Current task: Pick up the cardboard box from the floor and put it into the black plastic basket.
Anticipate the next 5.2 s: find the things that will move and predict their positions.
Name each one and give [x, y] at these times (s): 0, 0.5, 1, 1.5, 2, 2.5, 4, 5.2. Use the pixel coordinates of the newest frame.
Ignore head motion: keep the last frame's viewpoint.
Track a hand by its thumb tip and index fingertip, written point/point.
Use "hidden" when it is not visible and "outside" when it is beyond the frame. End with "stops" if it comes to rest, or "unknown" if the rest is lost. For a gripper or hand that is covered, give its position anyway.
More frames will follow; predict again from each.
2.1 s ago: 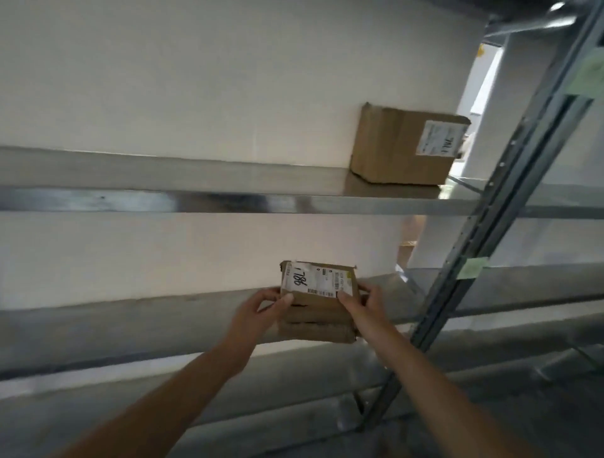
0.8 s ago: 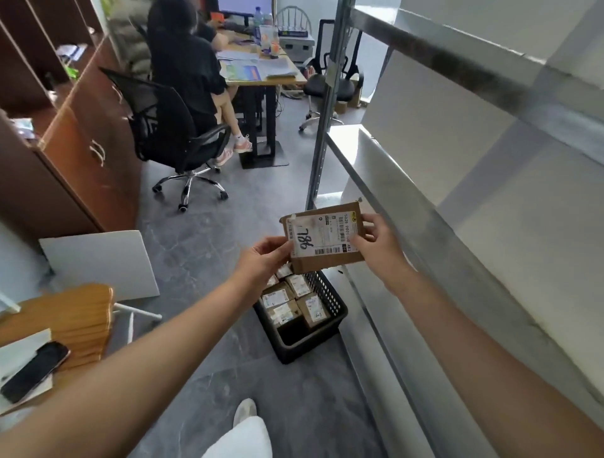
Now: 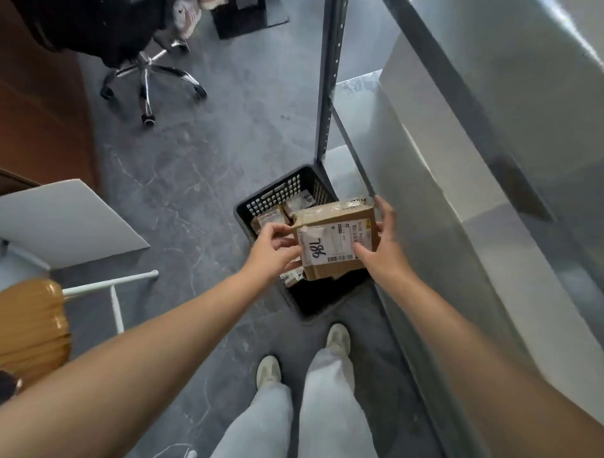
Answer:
small cardboard box with label marked 786: [336, 239] [327, 271] [317, 289] [317, 283] [311, 287] [313, 288] hidden hidden
left hand: [303, 252]/[294, 233] [310, 276]/[306, 266] [300, 293]/[298, 294] [311, 288]/[291, 285] [313, 302]/[310, 295] [300, 268]/[302, 258] unknown
right hand: [357, 244]/[376, 197] [337, 265]/[336, 239] [328, 287]/[328, 275] [326, 283]/[326, 275] [329, 284]/[329, 279] [305, 272]/[303, 265] unknown

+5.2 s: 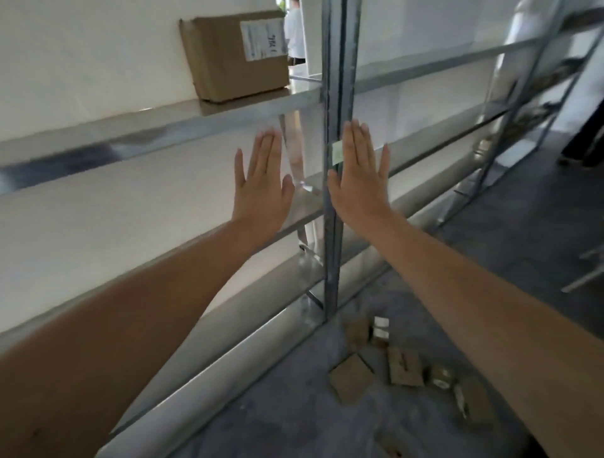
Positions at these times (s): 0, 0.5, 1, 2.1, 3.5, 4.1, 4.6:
narrow cardboard box with torn white label: [394, 445] [394, 445] [394, 445] [394, 445] [484, 208] [423, 189] [204, 215]
left hand: [285, 174]/[273, 133] [375, 179]/[375, 149] [379, 201]/[382, 178] [395, 400]/[395, 408] [454, 194]/[460, 198] [391, 203]/[387, 195] [172, 241]/[164, 235]
right hand: [334, 168]/[351, 123] [423, 190]/[445, 157] [420, 222]/[441, 198] [438, 457]/outside [527, 214]/[518, 229] [465, 198]/[455, 188] [241, 198]/[233, 193]

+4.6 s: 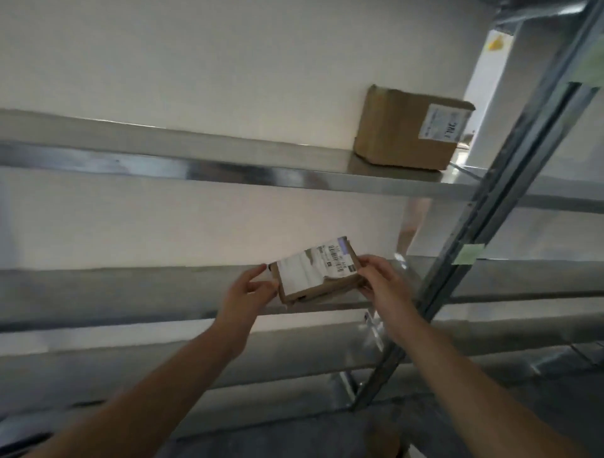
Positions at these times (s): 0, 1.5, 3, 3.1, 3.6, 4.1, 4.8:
narrow cardboard box with torn white label: [316, 271] outside outside outside outside outside outside
left hand: [276, 282]/[270, 270] outside outside outside outside outside outside
right hand: [359, 271]/[353, 262] outside outside outside outside outside outside

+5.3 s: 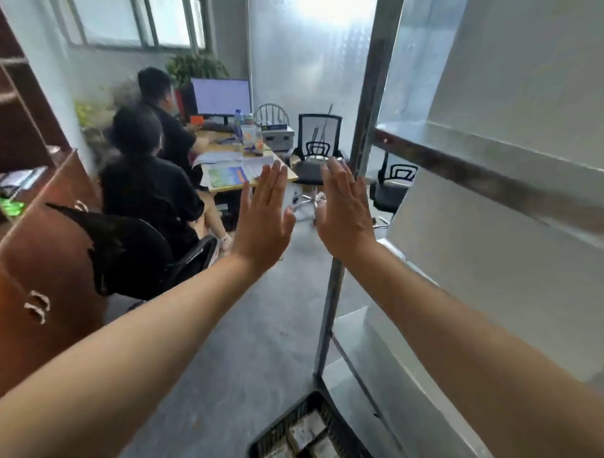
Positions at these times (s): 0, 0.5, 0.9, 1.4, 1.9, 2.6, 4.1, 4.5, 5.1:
left hand: [288, 206]/[280, 168] outside unknown
right hand: [323, 203]/[327, 163] outside unknown

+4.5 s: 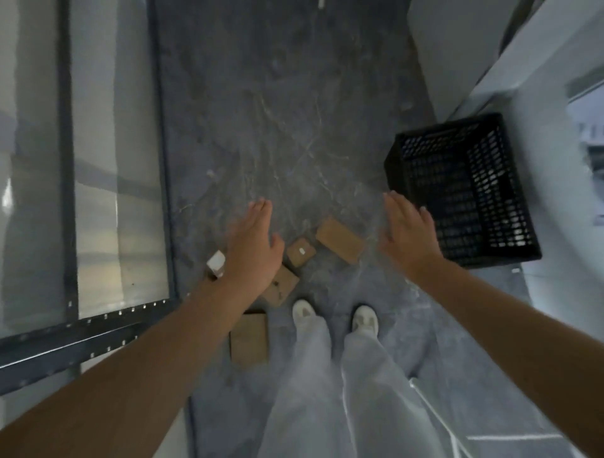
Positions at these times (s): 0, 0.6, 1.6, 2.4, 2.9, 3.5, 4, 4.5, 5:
cardboard box with scribbled label marked 7786: [340, 240] [342, 240] [193, 39] hidden hidden hidden hidden hidden hidden
left hand: [274, 230]/[265, 196] [319, 234]/[320, 237] [106, 99]/[71, 53] unknown
right hand: [386, 229]/[390, 193] [361, 253]/[367, 254] [263, 41]/outside unknown

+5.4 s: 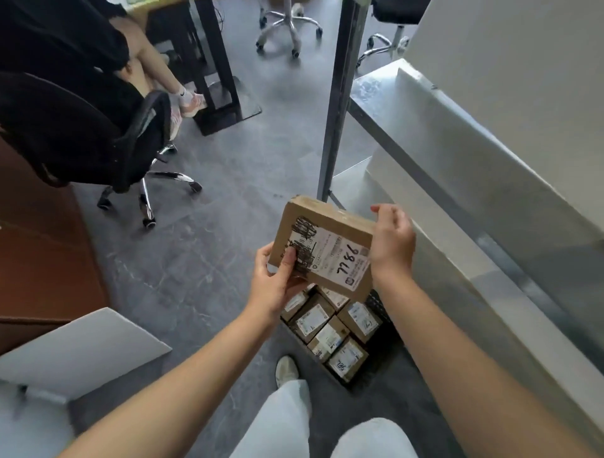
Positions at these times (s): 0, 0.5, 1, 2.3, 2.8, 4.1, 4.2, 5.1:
cardboard box with scribbled label marked 7786: [326, 247] [323, 297] [319, 312] [314, 298] hidden hidden hidden hidden
left hand: [298, 251]/[288, 247] [308, 312]/[311, 323] [319, 331]/[312, 340] [295, 231]/[285, 215] outside unknown
right hand: [383, 205]/[368, 211] [338, 285]/[342, 271] [331, 305]/[327, 287] [313, 223]/[313, 200] outside unknown

